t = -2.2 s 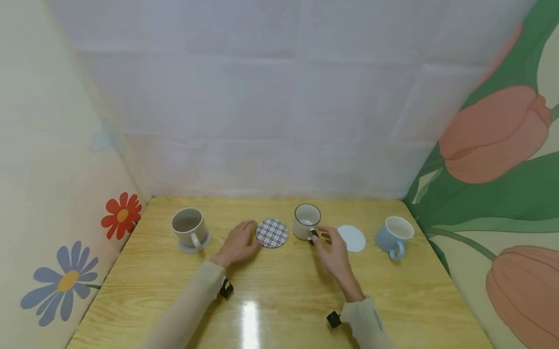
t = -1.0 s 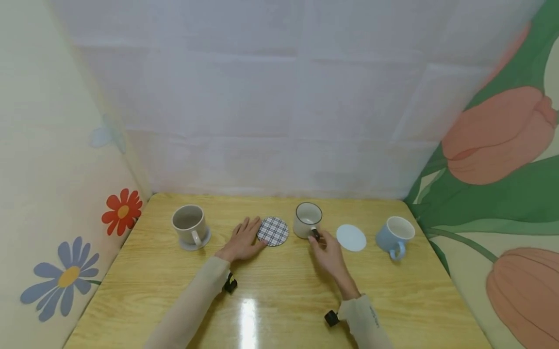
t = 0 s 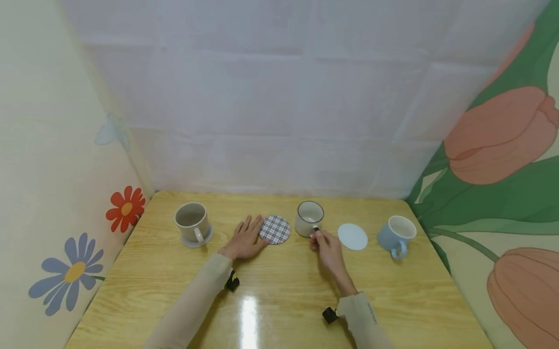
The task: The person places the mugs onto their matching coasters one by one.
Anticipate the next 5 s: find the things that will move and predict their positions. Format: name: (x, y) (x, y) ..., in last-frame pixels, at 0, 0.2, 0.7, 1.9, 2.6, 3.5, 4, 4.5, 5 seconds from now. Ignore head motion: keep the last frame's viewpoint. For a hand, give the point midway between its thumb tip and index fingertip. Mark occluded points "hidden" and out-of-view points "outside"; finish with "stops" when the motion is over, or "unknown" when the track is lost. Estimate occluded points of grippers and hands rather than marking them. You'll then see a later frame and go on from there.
white mug with black rim and handle: (309, 219) (310, 219) (311, 219) (308, 217) (304, 217) (298, 216) (293, 216) (291, 216) (289, 216)
right hand: (319, 237) (319, 236) (320, 236) (319, 234) (315, 234) (309, 234) (305, 234) stops

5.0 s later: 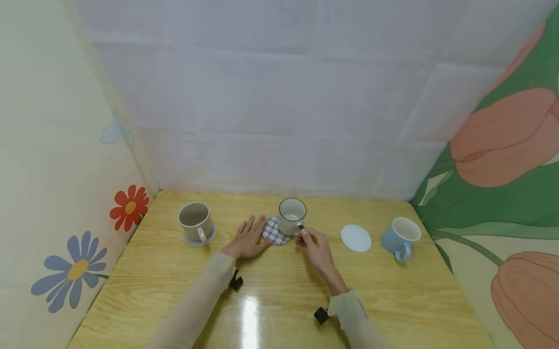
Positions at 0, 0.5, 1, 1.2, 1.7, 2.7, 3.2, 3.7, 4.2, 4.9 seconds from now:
white mug with black rim and handle: (292, 216) (288, 217) (287, 217) (286, 217) (282, 217) stops
right hand: (305, 234) (301, 235) (301, 235) (299, 235) (295, 234) (293, 236) stops

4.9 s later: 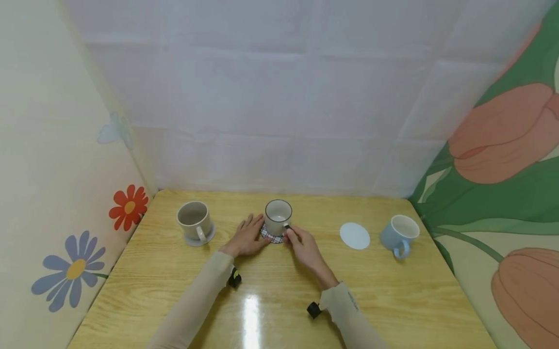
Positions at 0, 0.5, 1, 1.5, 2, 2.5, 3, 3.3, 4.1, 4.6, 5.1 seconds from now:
left hand: (271, 229) (270, 228) (268, 224) (269, 218) (276, 213) (285, 211) (296, 210) (304, 211) (317, 212) (324, 215) (328, 217)
right hand: (289, 234) (293, 234) (299, 233) (309, 231) (323, 230) (336, 228) (348, 226) (354, 227) (375, 230) (391, 234) (401, 237)

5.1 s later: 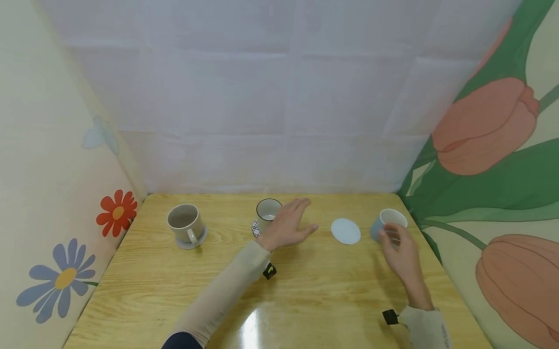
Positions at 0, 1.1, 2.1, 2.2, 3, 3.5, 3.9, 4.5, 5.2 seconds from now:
left hand: (319, 214) (329, 217) (337, 222) (339, 223) (345, 225) (346, 228) stops
right hand: (390, 230) (402, 237) (398, 244) stops

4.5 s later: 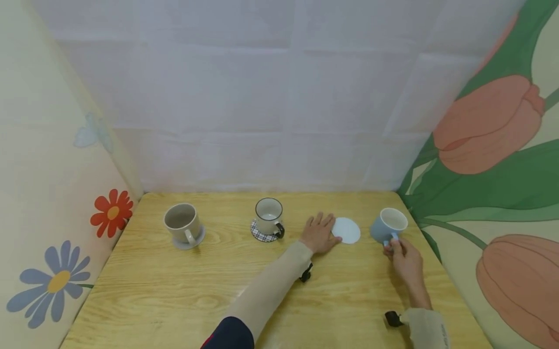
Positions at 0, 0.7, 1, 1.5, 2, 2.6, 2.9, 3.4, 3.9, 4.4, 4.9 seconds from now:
light blue mug: (389, 227) (389, 227) (389, 226) (388, 223) (389, 222) (381, 219) (379, 219) (373, 218) (365, 217) (359, 217) (355, 218)
right hand: (398, 243) (398, 244) (398, 244) (399, 240) (400, 238) (393, 236) (390, 236) (386, 235) (379, 236) (374, 235) (369, 235)

